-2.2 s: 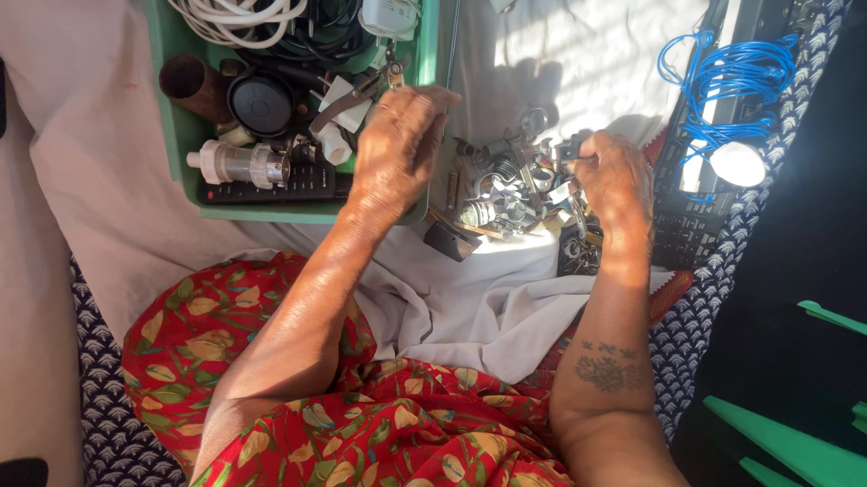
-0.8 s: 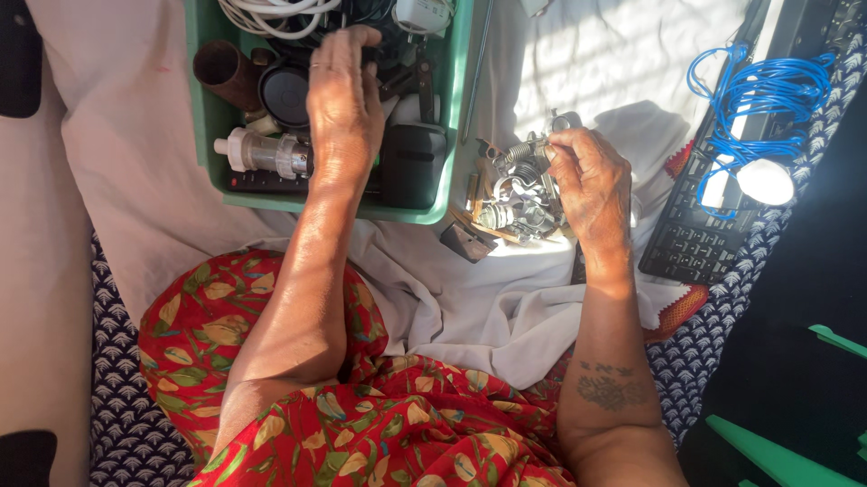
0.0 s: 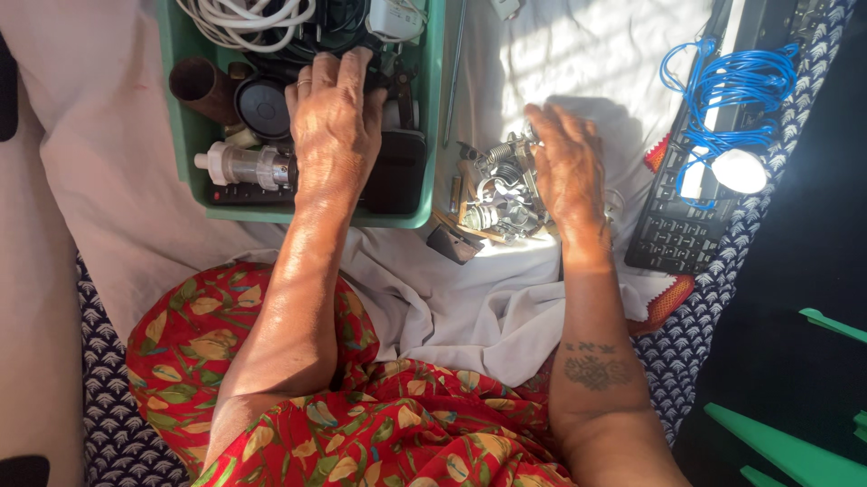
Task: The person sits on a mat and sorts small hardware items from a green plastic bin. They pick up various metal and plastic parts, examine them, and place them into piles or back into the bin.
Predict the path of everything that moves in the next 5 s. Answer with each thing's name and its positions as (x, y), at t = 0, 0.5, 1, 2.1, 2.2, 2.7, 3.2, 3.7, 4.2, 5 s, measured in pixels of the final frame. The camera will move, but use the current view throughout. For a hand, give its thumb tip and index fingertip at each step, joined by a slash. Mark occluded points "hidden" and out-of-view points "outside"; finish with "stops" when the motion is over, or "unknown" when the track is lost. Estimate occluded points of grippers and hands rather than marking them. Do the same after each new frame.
short chrome ring fitting: hidden (544, 135) (536, 124) (359, 74) (351, 102) (353, 138) (355, 168) (357, 193) stops
small black round cap: hidden hidden hidden hidden hidden hidden (505, 161) (492, 153) (439, 157) (356, 163)
left hand: (374, 96)/(365, 52) (336, 94)/(346, 71) (347, 106)/(346, 77) (371, 87)/(363, 49) (359, 125)/(357, 86) (349, 182)/(356, 166) (369, 134)/(374, 121) (488, 179)/(484, 132) (379, 174)/(371, 135) (463, 166)/(464, 141)
right hand: (540, 147)/(533, 110) (538, 145)/(543, 115) (551, 131)/(547, 106) (511, 151)/(512, 131) (518, 148)/(519, 127) (537, 136)/(537, 121) (505, 171)/(510, 151) (500, 169)/(499, 143) (534, 143)/(529, 124) (510, 155)/(517, 138)

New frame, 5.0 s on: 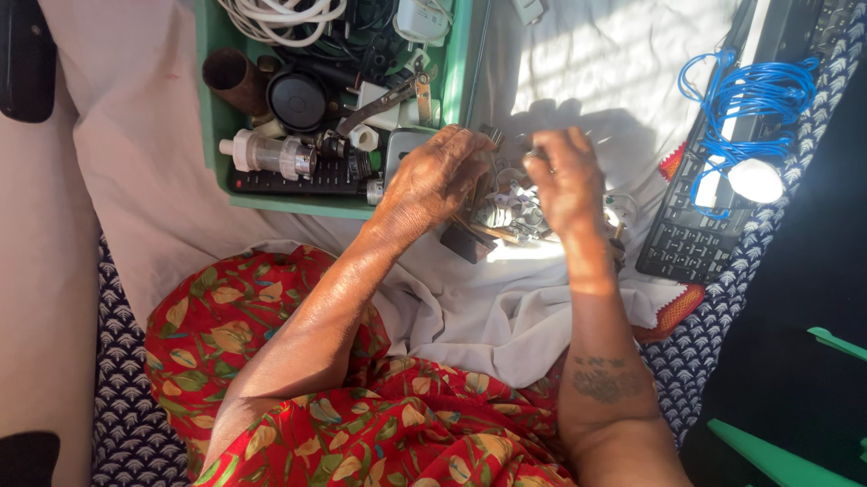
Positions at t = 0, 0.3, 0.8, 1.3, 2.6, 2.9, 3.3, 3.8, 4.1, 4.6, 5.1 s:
steel coil spring: (534, 156) (537, 148) (515, 167) (512, 164) hidden hidden hidden hidden hidden hidden hidden
small steel sleeve: (492, 137) (492, 137) (492, 137) (492, 137) (492, 137) (503, 137) (520, 136) (520, 176) (512, 169) (500, 167) hidden
left hand: (483, 168)/(486, 143) (506, 173)/(509, 156) (505, 184)/(502, 174) (492, 174)/(496, 153) (453, 104)/(436, 82) (452, 146)/(448, 109) (493, 170)/(497, 133) (503, 171)/(510, 167) (498, 161)/(497, 170) (489, 164)/(488, 139) (492, 166)/(499, 138)
right hand: (529, 159)/(537, 142) (544, 154)/(536, 131) (521, 164)/(524, 149) (533, 153)/(518, 139) (528, 155)/(531, 128) (498, 157)/(500, 133) (532, 146)/(534, 118) (538, 169)/(533, 146) (525, 161)/(513, 153) (498, 179)/(494, 156) (551, 162)/(550, 151)

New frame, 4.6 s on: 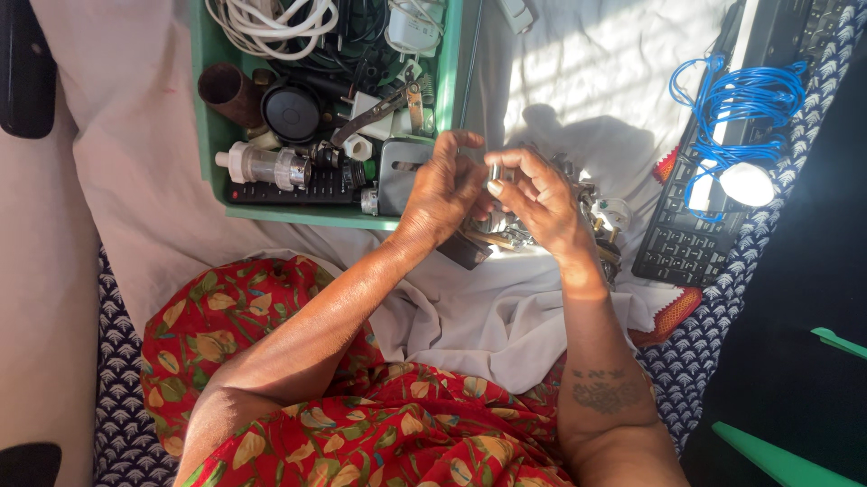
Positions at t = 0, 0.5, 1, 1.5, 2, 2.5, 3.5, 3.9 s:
chrome angle valve: hidden hidden hidden (509, 219) (509, 189) (516, 183) (340, 69) (347, 73)
left hand: (482, 170)/(481, 145) (485, 172)/(491, 144) (499, 191)/(505, 166) (505, 203)/(510, 165) (522, 217)/(516, 160) (526, 208)/(527, 166) (352, 85)/(321, 66) (358, 82)/(325, 57)
right hand: (491, 184)/(487, 162) (544, 166)/(542, 155) (526, 212)/(534, 202) (520, 226)/(518, 210) (526, 159)/(515, 163) (543, 155)/(533, 168) (543, 157)/(541, 145) (506, 180)/(505, 161)

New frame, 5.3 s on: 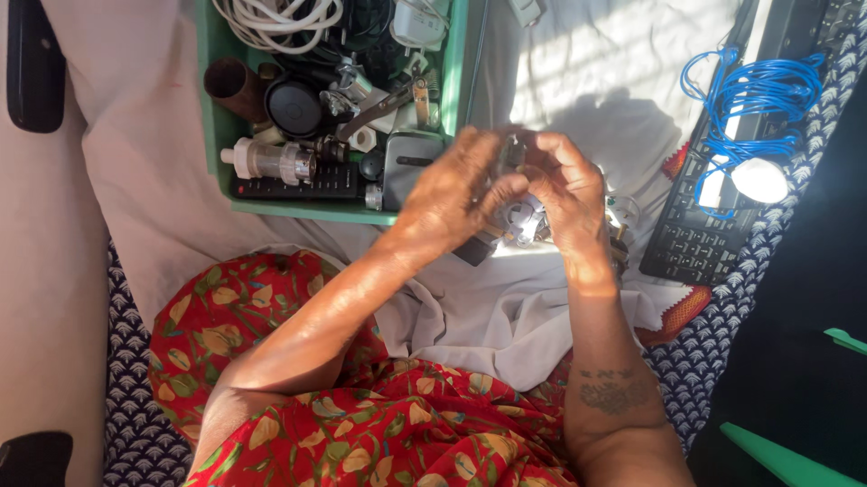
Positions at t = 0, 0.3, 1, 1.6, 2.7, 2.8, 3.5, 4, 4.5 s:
chrome tap knob: (511, 153) hidden hidden (426, 110) stops
dark square metal plate: (474, 249) (474, 249) (451, 236) (516, 151) (509, 159) (515, 154) (515, 162) (367, 147) (368, 150)
left hand: (527, 183)/(515, 128) (458, 143)/(459, 92) (448, 115)/(446, 85) (510, 174)/(510, 132) (491, 160)/(504, 126) (494, 159)/(513, 138) (511, 182)/(528, 144) (361, 156)/(356, 123) (373, 151)/(399, 137)
right hand: (523, 169)/(521, 140) (542, 155)/(530, 143) (469, 252)/(469, 230) (527, 169)/(520, 149) (516, 186)/(522, 153) (519, 179)/(528, 157) (525, 176)/(538, 155) (541, 162)/(540, 146) (621, 138)/(623, 124)

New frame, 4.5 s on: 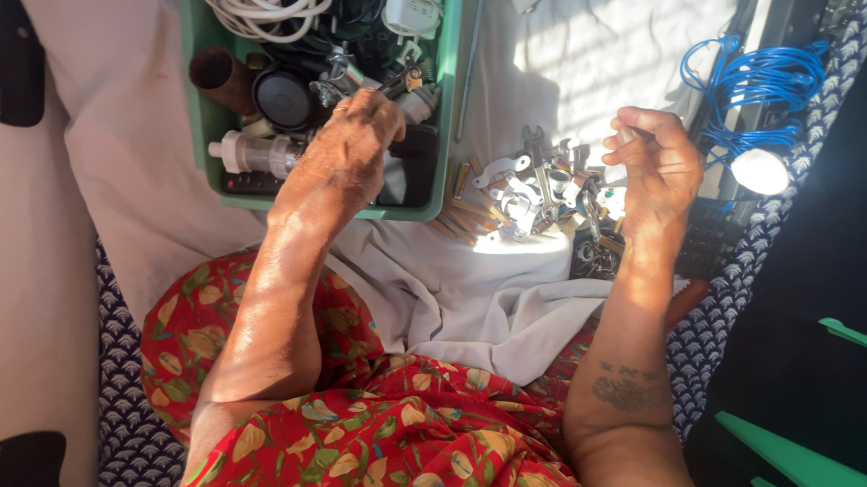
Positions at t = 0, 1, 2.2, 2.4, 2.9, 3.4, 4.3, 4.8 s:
large silver open-end wrench: (540, 169) (494, 160) (357, 151) stops
blue Y-shaped socket wrench: hidden hidden (558, 179) (559, 162) (531, 188) (335, 143) stops
left hand: (367, 146)/(394, 131) (490, 182)/(485, 140) (492, 169)/(488, 149) (511, 191)/(512, 149) (516, 206)/(532, 169) (327, 156)/(320, 134) (397, 114)/(380, 102) (459, 151)/(450, 135)
right hand: (621, 132)/(623, 117) (512, 165)/(504, 151) (581, 153)/(591, 123) (589, 147)/(604, 126) (593, 158)/(586, 133) (557, 145)/(550, 130) (566, 157)/(560, 139) (547, 172)/(544, 152)

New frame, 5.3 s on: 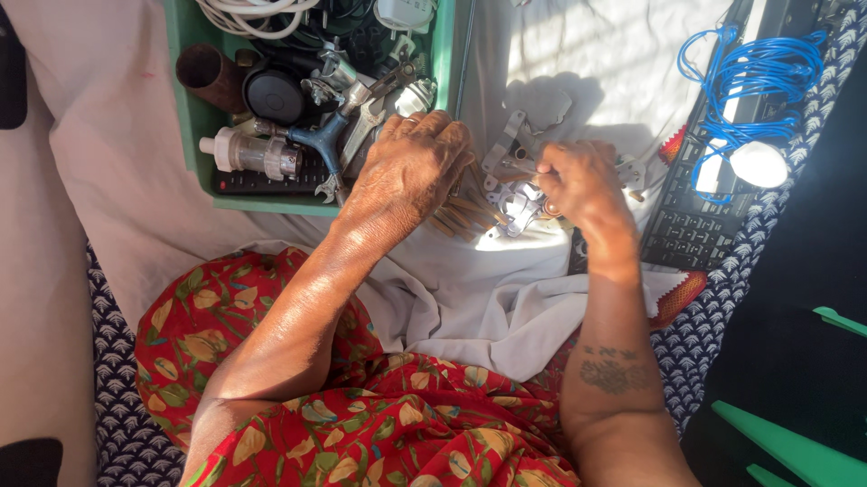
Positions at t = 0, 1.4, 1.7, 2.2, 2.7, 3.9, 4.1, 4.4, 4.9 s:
small silver open-end wrench: (528, 173) (284, 131) (202, 65) hidden hidden (311, 119) stops
white pipe clamp: (561, 106) (561, 106) (561, 106) (561, 106) (561, 106) (541, 129) (515, 139) (476, 123) (456, 108)
left hand: (466, 160)/(460, 146) (285, 117)/(264, 103) (186, 81)/(173, 34) (297, 111)/(328, 75) (330, 95)/(349, 69) (489, 171)/(489, 152) (504, 168)/(496, 137) (476, 137)/(462, 110) (458, 124)/(465, 111)
right hand: (539, 176)/(543, 168) (565, 144)/(566, 132) (566, 144)/(566, 130) (559, 145)/(561, 131) (556, 148)/(561, 133) (550, 140)/(555, 131) (526, 144)/(520, 139) (540, 148)/(527, 134) (507, 165)/(504, 160)

